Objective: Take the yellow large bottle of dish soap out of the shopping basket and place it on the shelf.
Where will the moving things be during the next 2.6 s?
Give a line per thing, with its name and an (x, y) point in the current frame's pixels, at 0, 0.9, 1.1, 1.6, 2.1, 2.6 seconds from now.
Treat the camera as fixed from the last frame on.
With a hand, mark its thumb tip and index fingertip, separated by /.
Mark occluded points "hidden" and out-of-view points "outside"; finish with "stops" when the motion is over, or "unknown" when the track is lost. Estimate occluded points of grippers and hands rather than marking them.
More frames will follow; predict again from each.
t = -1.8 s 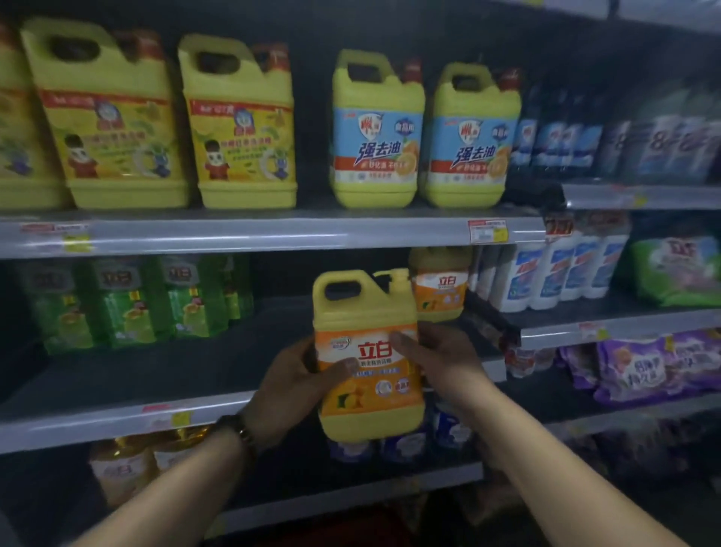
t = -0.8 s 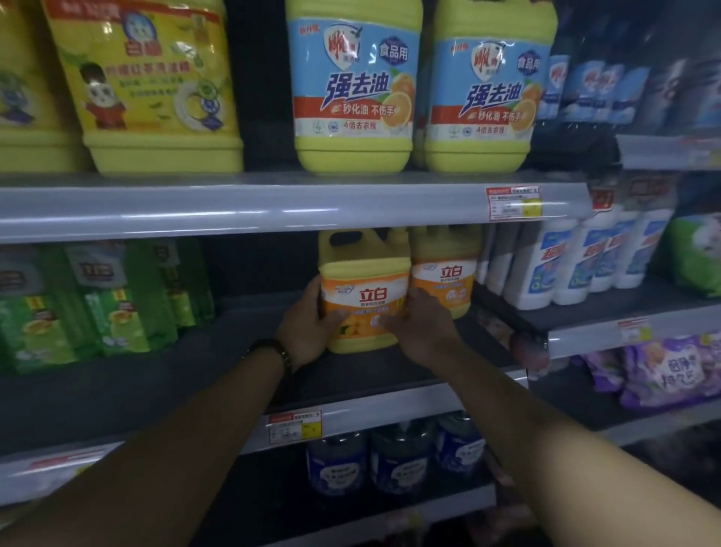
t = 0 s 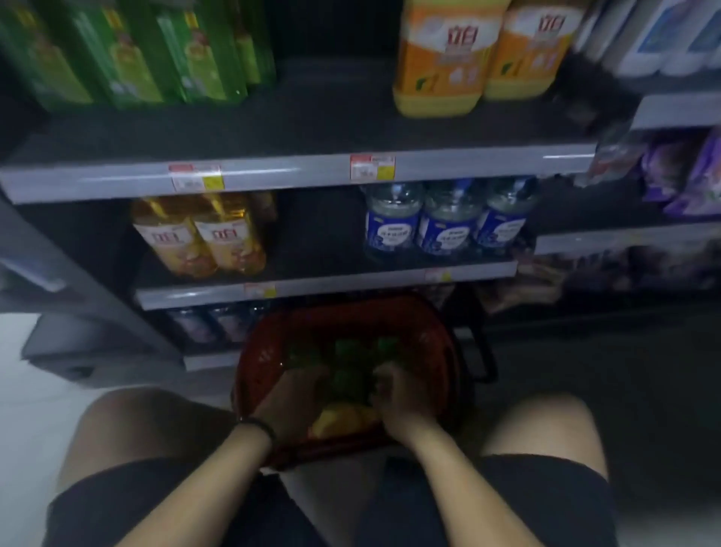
yellow dish soap jug with orange label: (341, 421) (350, 415) (341, 415) (334, 400) (390, 324) (542, 145)
left hand: (327, 392)/(334, 383) (332, 434)/(318, 420) (324, 423)/(311, 412) (308, 388)/(315, 374) (344, 259)/(347, 263) (486, 164)/(478, 117)
right hand: (374, 398)/(371, 380) (382, 433)/(380, 410) (378, 430)/(379, 406) (362, 419)/(392, 368) (394, 346)/(422, 279) (545, 163)/(560, 133)

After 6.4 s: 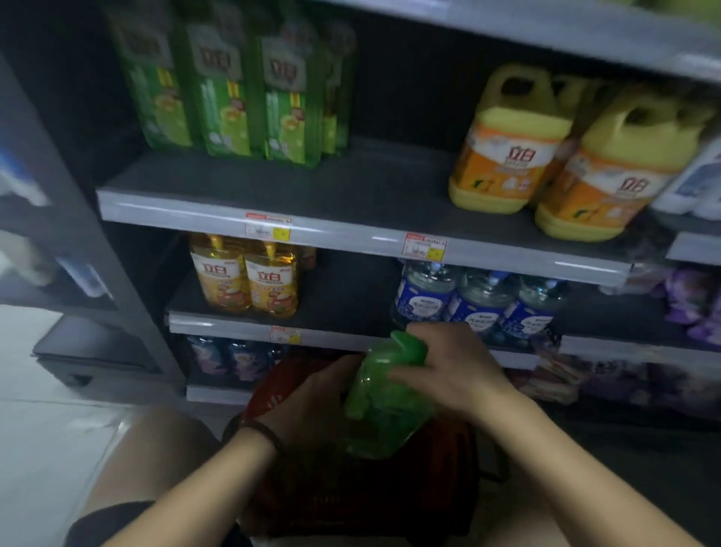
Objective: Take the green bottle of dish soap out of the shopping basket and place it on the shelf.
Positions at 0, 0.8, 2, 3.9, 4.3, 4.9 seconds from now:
green dish soap pump bottle: (385, 397) (177, 231) (123, 84) hidden hidden (129, 85)
green dish soap pump bottle: hidden hidden hidden hidden (349, 439) (350, 373)
left hand: (388, 426)/(382, 361) (180, 206)/(178, 185) (157, 164)/(121, 107) unknown
right hand: (386, 369)/(408, 366) (194, 239)/(205, 202) (139, 121)/(166, 102) unknown

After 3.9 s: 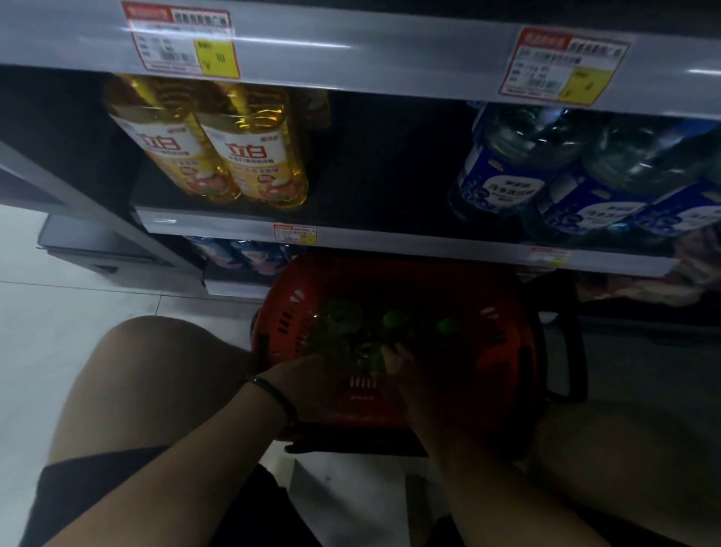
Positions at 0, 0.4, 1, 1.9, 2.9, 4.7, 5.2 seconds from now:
green dish soap pump bottle: hidden (384, 362) (377, 350) outside outside hidden hidden

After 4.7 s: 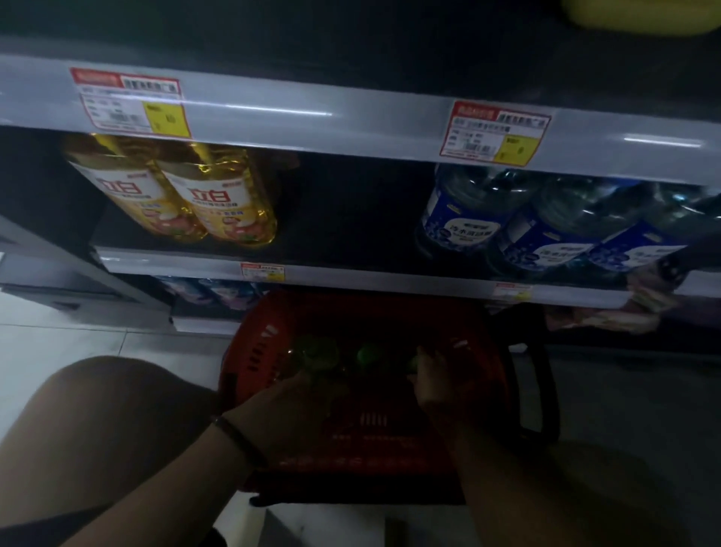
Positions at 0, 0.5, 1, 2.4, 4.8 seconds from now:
green dish soap pump bottle: hidden hidden (370, 374) (305, 39) outside

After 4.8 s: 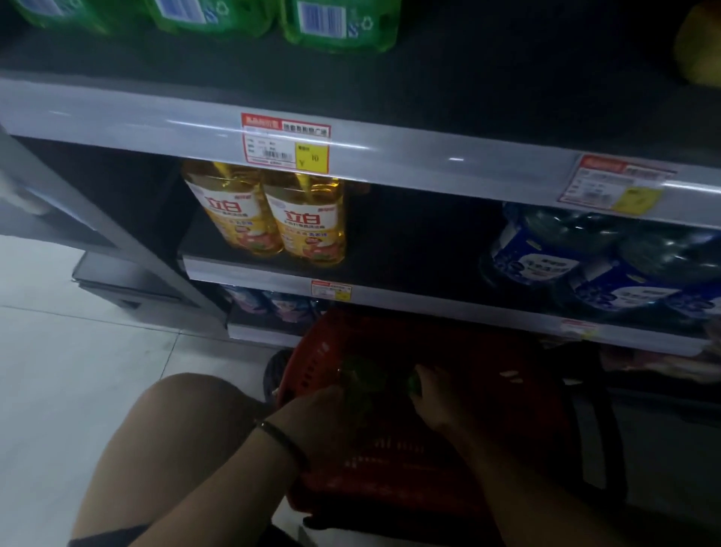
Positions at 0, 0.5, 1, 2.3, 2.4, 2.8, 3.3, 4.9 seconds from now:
green dish soap pump bottle: (410, 386) (414, 399) (421, 421) (553, 184) (577, 68) outside outside outside

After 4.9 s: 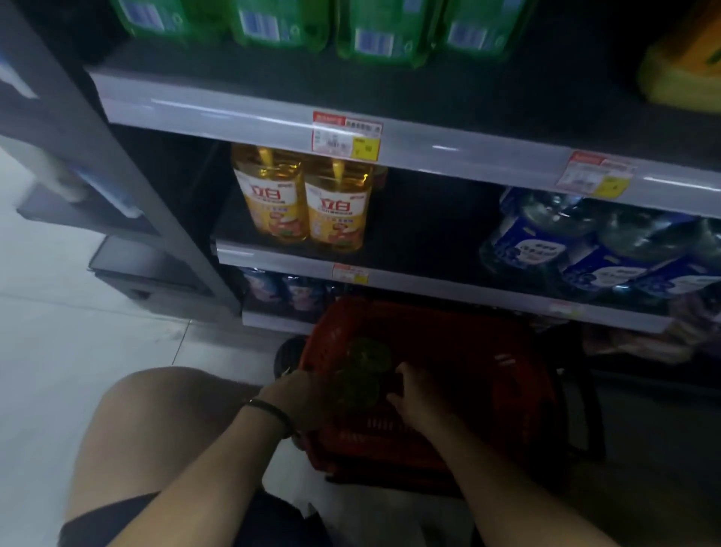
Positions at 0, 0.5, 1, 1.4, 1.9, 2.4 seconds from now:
green dish soap pump bottle: (368, 355) (355, 357) (376, 349) (423, 361) (484, 387) (595, 194)
left hand: (331, 402)/(328, 397) (338, 388)/(334, 382) (356, 337)/(347, 333) (400, 389)/(397, 335) (442, 391)/(435, 303) (675, 81)/(567, 38)
right hand: (383, 390)/(392, 365) (366, 354)/(363, 337) (390, 347)/(386, 341) (428, 355)/(442, 341) (492, 333)/(516, 278) (584, 235)/(580, 133)

